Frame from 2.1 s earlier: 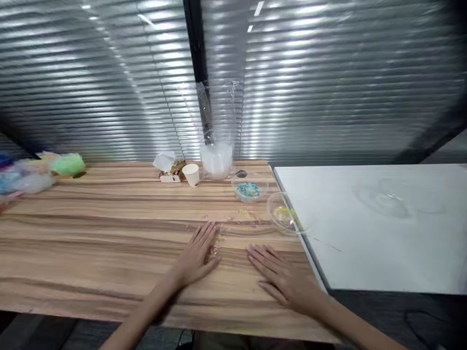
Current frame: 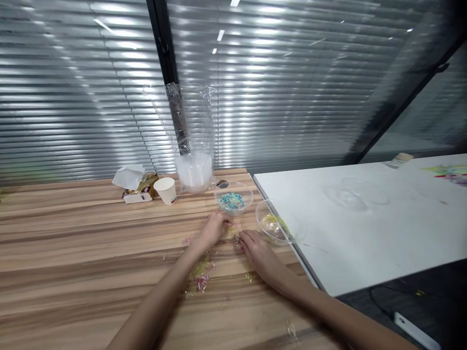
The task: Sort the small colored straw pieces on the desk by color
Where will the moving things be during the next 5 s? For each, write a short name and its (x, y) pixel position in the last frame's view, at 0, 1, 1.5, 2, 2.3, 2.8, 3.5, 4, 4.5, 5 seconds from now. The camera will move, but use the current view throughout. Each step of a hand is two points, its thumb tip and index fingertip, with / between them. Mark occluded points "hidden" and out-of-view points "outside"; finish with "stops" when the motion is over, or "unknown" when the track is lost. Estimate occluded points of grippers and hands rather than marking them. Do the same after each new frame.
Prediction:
left hand: (226, 225)/(234, 227) (230, 230)/(237, 235) (220, 230)/(227, 233) (224, 229)/(227, 232) (225, 225)/(228, 225) (214, 249)/(217, 253) (221, 265)/(226, 271) (223, 267)/(223, 270) (229, 270)/(232, 271) (230, 269)/(233, 271)
right hand: (246, 244)/(235, 243) (240, 235)/(235, 239) (235, 236)/(231, 239) (237, 238)/(238, 240) (234, 228)/(234, 230) (234, 228)/(231, 228) (233, 228)/(230, 228) (233, 230)/(229, 233) (239, 260)/(236, 262) (234, 237)/(232, 242)

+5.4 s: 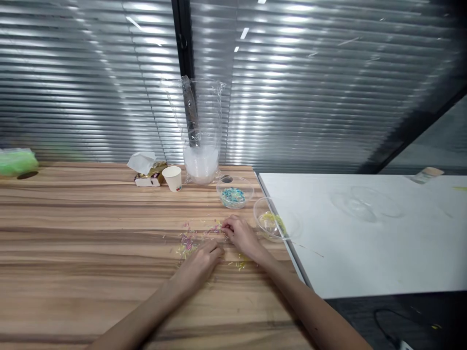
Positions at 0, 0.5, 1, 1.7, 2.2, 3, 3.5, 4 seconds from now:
left hand: (220, 259)/(222, 262) (218, 257)/(220, 262) (227, 275)/(230, 278) (220, 251)/(225, 247) (231, 273)/(233, 256) (212, 220)/(213, 224) (216, 222)/(219, 225) (209, 222)/(213, 223)
right hand: (225, 228)/(222, 231) (225, 231)/(223, 234) (230, 228)/(228, 232) (232, 224)/(228, 227) (269, 288)/(264, 290) (254, 297)/(248, 301) (252, 294)/(248, 300) (254, 288)/(249, 292)

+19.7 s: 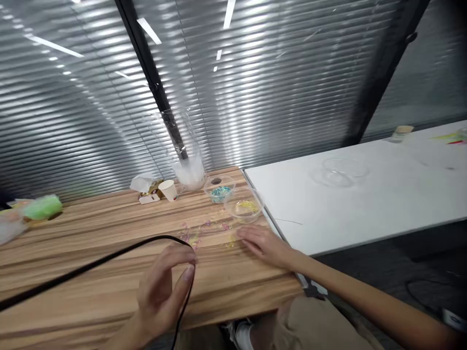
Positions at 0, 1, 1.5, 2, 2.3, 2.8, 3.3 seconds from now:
left hand: (176, 288)/(184, 274) (233, 254)/(234, 241) (226, 248)/(233, 235) (226, 247)/(233, 234) (225, 246)/(234, 239) (222, 244)/(227, 232) (223, 240)/(228, 225)
right hand: (246, 245)/(236, 241) (245, 242)/(236, 238) (241, 254)/(232, 248) (240, 253)/(232, 249) (240, 259)/(235, 259) (240, 250)/(236, 252) (250, 229)/(244, 217)

